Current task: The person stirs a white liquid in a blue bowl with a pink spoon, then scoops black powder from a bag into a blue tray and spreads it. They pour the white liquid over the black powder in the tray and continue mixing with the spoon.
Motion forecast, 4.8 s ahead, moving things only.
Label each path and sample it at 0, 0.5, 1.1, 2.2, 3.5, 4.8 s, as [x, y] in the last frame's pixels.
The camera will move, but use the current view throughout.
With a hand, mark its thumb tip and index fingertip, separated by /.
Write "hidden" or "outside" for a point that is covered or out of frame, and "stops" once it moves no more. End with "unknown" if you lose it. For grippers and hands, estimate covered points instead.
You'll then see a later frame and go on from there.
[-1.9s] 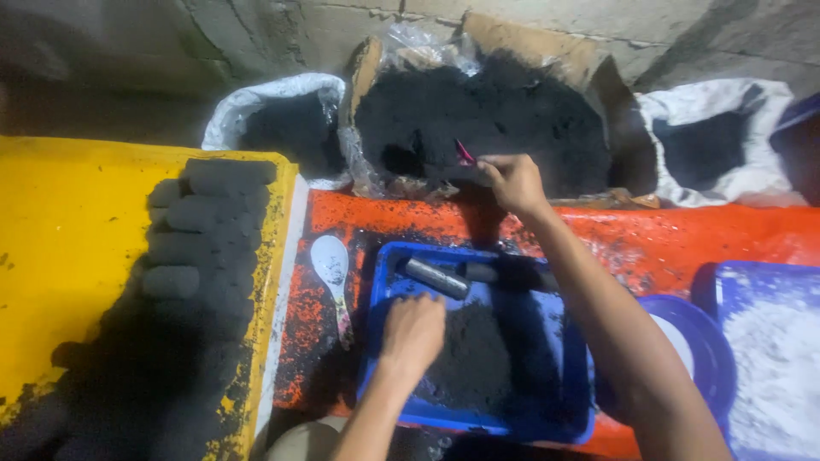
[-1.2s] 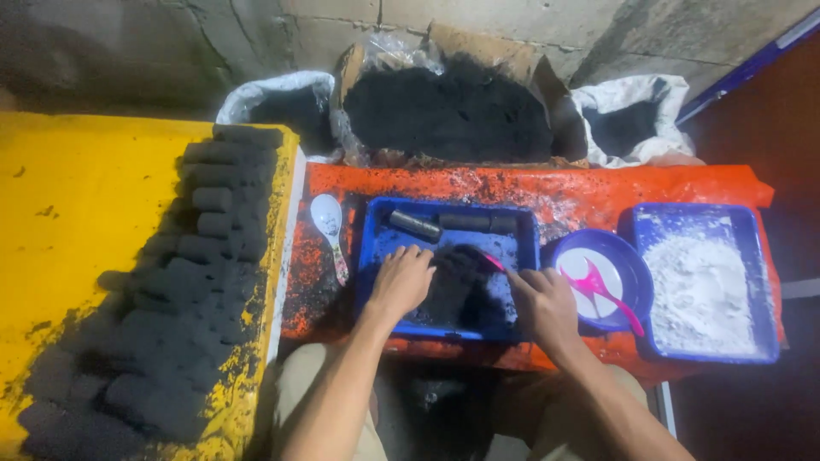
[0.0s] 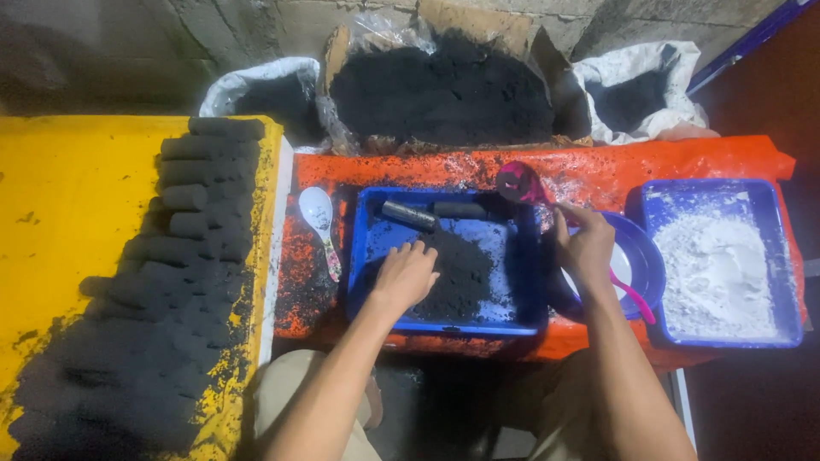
pink scoop coated in black powder: [528, 188] [543, 181] [524, 174] [476, 138] stops
bright pink plastic spoon: [619, 283] [619, 283] [619, 283] [619, 283] [640, 273] [613, 271]
round blue bowl: [611, 266] [611, 266] [611, 266] [611, 266] [611, 266] [593, 262]
left hand: [434, 275]/[432, 254] [433, 271]/[431, 253] [432, 271]/[430, 253] [419, 261]/[414, 251] [383, 236]/[370, 232] [567, 255]/[542, 255]
right hand: [553, 213]/[554, 204] [577, 199]/[568, 194] [565, 182]/[559, 177] [580, 199]/[571, 191] [688, 276]/[682, 277] [650, 283]/[645, 281]

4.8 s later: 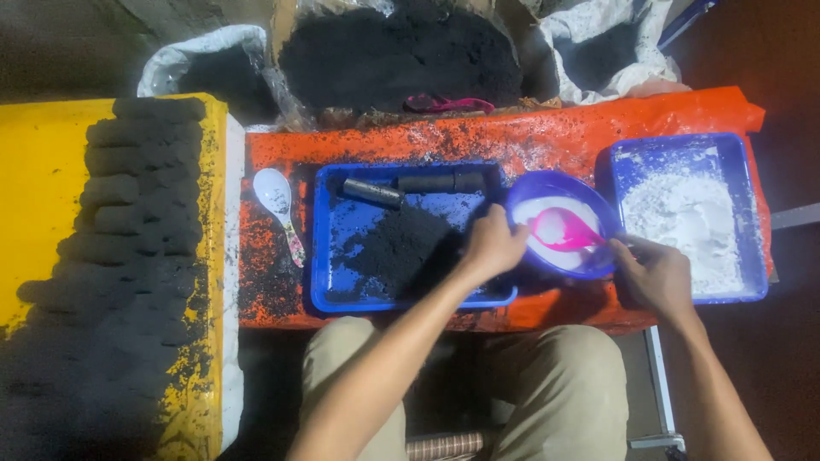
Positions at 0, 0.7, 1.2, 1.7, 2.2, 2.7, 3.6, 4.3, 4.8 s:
bright pink plastic spoon: [577, 233] [434, 184] [405, 192] [377, 204] [380, 192] [381, 188] [386, 184] [410, 204] [431, 220]
round blue bowl: [562, 225] [400, 189] [376, 183] [366, 184] [347, 174] [350, 175] [351, 172] [322, 157] [319, 152]
left hand: [530, 220]/[507, 221] [336, 178]/[339, 155] [312, 165]/[313, 149] [302, 166]/[300, 153] [282, 163]/[280, 151] [283, 165]/[282, 154] [284, 163]/[285, 152] [259, 160]/[258, 150] [257, 160]/[252, 152]
right hand: [615, 243]/[611, 242] [471, 184]/[467, 181] [437, 187]/[432, 186] [404, 195]/[399, 195] [417, 183]/[414, 181] [420, 179]/[417, 176] [427, 176]/[423, 173] [452, 192]/[445, 188] [468, 208]/[462, 207]

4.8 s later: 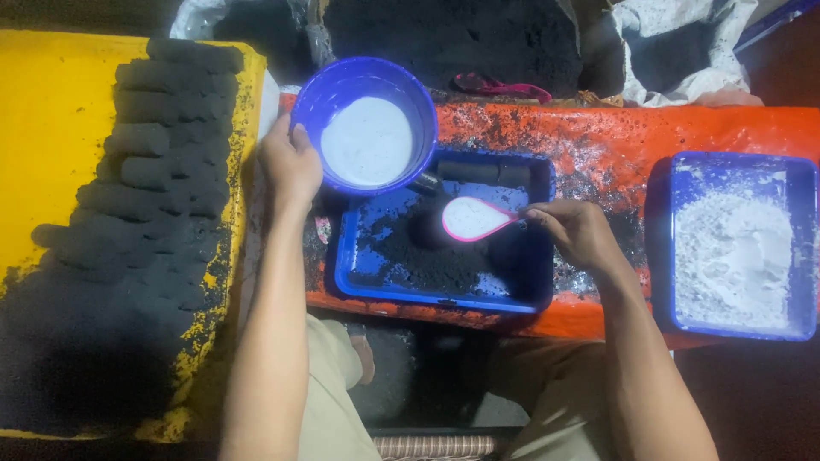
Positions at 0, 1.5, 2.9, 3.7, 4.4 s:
bright pink plastic spoon: [487, 219] [495, 225] [494, 219] [490, 177] [459, 208]
round blue bowl: [364, 125] [365, 132] [370, 135] [421, 162] [440, 173]
left hand: [301, 128]/[294, 117] [302, 127]/[297, 116] [308, 127]/[307, 115] [366, 142]/[364, 127] [385, 152]/[383, 137]
right hand: [525, 210]/[517, 207] [534, 215]/[526, 213] [540, 222]/[530, 213] [533, 186]/[530, 182] [498, 199]/[492, 195]

